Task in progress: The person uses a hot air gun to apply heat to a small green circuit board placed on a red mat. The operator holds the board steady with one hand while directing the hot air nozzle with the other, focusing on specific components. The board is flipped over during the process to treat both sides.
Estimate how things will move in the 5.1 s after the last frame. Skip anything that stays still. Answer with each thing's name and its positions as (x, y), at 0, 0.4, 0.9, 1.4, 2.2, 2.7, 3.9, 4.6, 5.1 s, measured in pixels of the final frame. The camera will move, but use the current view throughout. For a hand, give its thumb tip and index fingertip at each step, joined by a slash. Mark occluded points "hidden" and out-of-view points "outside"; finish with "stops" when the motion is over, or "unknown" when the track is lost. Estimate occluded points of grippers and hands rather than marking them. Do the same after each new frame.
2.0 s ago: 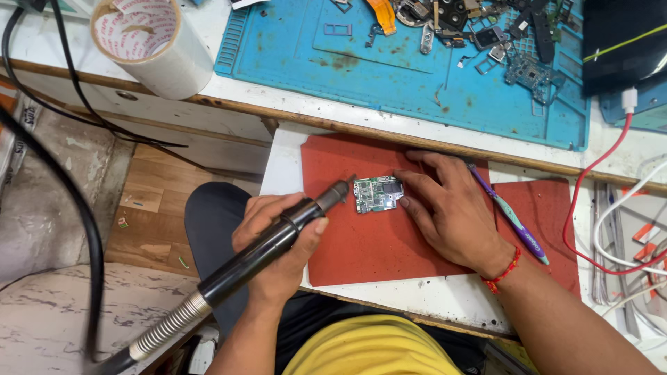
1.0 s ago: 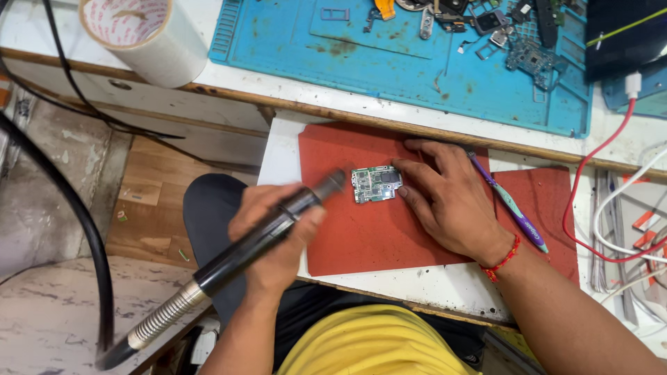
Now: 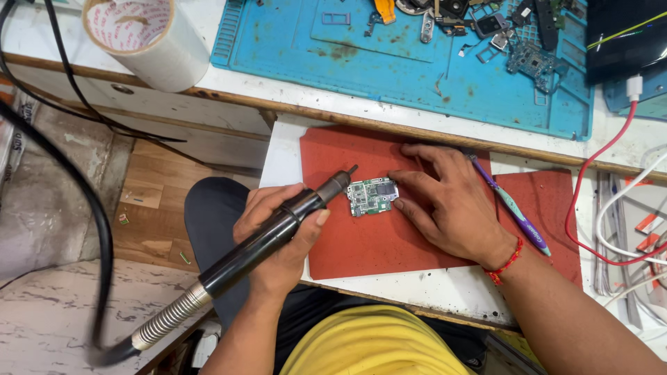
black hot air gun: (254, 248) (277, 255) (279, 255) (281, 260) (282, 258) (279, 260) (267, 257) (253, 252) (252, 251)
left hand: (325, 212)/(303, 192) (356, 246)/(336, 208) (356, 244)/(336, 207) (358, 246)/(337, 210) (357, 244)/(335, 207) (355, 249)/(335, 213) (342, 242)/(322, 209) (324, 216)/(306, 200) (324, 214)/(303, 196)

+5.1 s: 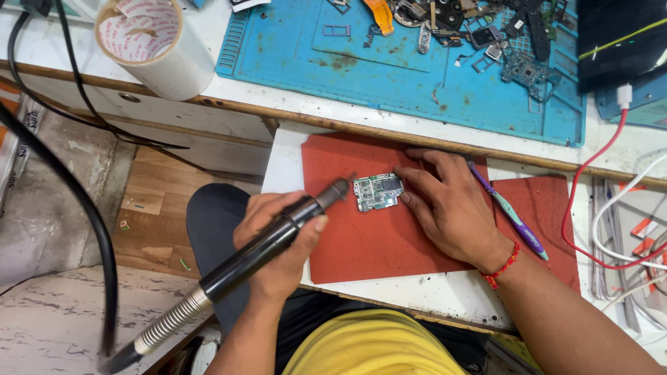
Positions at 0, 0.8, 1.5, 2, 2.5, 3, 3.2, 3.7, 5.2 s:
black hot air gun: (255, 253) (263, 254) (255, 253) (254, 253) (256, 250) (280, 255) (280, 259) (281, 258) (270, 252)
left hand: (327, 217)/(306, 200) (338, 227)/(320, 208) (325, 215)/(303, 199) (322, 218)/(300, 198) (320, 216)/(300, 197) (351, 231)/(328, 201) (356, 242)/(334, 207) (355, 245)/(335, 209) (346, 239)/(328, 208)
right hand: (405, 197)/(400, 170) (404, 198)/(399, 171) (405, 197)/(400, 170) (404, 196)/(398, 170) (404, 198)/(398, 171) (397, 209)/(392, 183) (397, 210)/(392, 181) (396, 211)/(392, 183) (397, 216)/(393, 165)

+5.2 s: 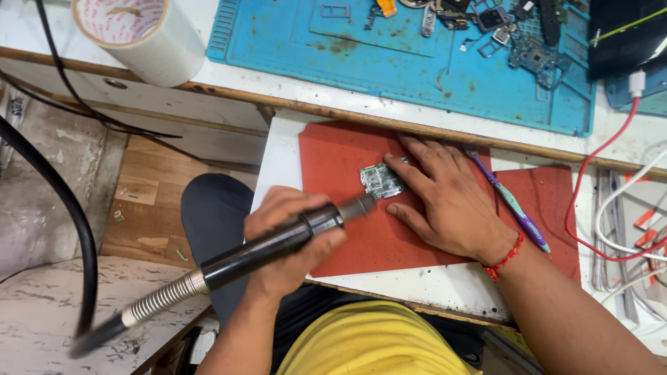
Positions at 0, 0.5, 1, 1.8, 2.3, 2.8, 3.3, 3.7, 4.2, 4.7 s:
small green circuit board: (382, 179) (384, 184) (380, 184) (369, 193) (368, 195) stops
left hand: (343, 235)/(325, 203) (352, 248)/(334, 207) (349, 250)/(332, 209) (351, 246)/(333, 206) (354, 252)/(334, 208) (349, 245)/(329, 204) (340, 230)/(317, 193) (342, 225)/(318, 197) (336, 214)/(316, 193) (341, 220)/(325, 198)
right hand: (395, 210)/(391, 158) (400, 206)/(393, 162) (405, 200)/(396, 158) (397, 205)/(389, 173) stops

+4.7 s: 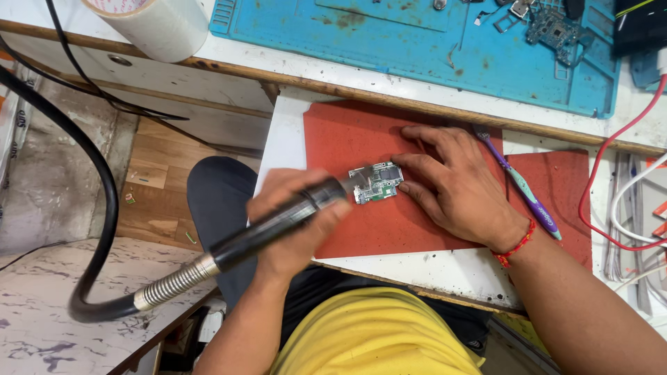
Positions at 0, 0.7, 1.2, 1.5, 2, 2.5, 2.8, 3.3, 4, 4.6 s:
black hot air gun: (271, 227) (266, 236) (272, 233) (282, 238) (274, 237) (264, 227) (277, 238) (274, 235) (260, 227) (276, 226)
small green circuit board: (376, 182) (382, 174) (384, 170) (384, 171) (384, 171) (386, 172) (385, 168) (386, 169) (383, 168) (379, 178)
left hand: (347, 203)/(331, 180) (344, 219)/(325, 185) (350, 227)/(333, 189) (360, 236)/(340, 195) (350, 227)/(335, 193) (340, 201)/(317, 179) (356, 232)/(337, 194) (351, 219)/(328, 187) (329, 189)/(303, 169) (354, 213)/(332, 176)
right hand: (402, 188)/(398, 158) (408, 180)/(402, 151) (411, 178)/(406, 148) (410, 177)/(405, 147) (411, 180)/(406, 149) (401, 191)/(399, 150) (402, 190)/(399, 147) (405, 190)/(400, 149) (408, 185)/(406, 141) (408, 186)/(400, 157)

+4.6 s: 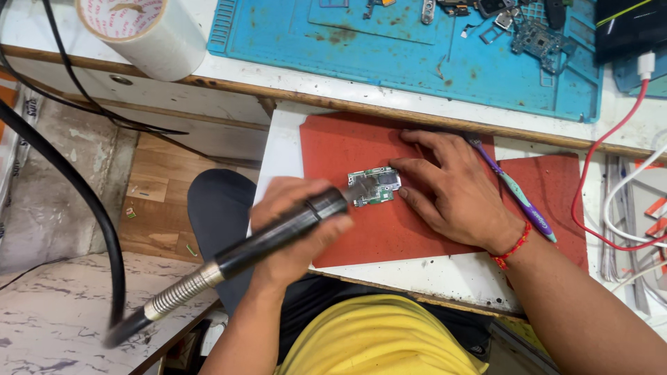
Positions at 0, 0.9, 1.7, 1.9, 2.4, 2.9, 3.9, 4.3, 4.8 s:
black hot air gun: (274, 235) (275, 236) (269, 234) (288, 246) (279, 248) (282, 247) (269, 241) (266, 248) (272, 226)
left hand: (350, 221)/(329, 186) (347, 216)/(325, 187) (342, 206)/(320, 186) (364, 239)/(343, 203) (358, 240)/(340, 202) (358, 230)/(333, 197) (343, 217)/(323, 194) (338, 233)/(320, 203) (347, 219)/(331, 193)

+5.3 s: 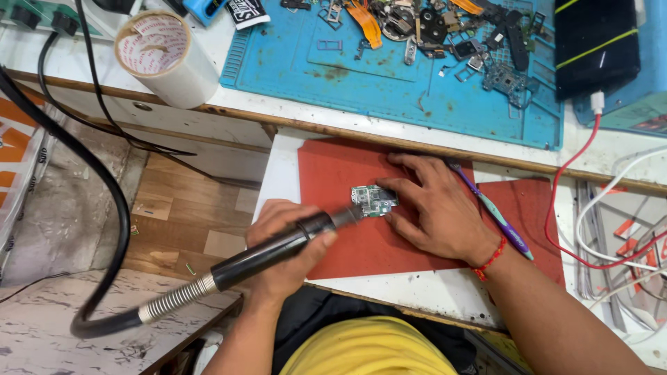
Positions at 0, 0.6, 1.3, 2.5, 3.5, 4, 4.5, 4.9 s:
black hot air gun: (266, 252) (265, 250) (254, 247) (266, 250) (254, 246) (256, 244) (254, 246) (270, 260)
left hand: (333, 235)/(316, 212) (330, 227)/(312, 204) (320, 218)/(300, 199) (334, 229)/(313, 202) (317, 211)/(296, 194) (323, 214)/(304, 201) (319, 216)/(299, 203) (339, 248)/(319, 218)

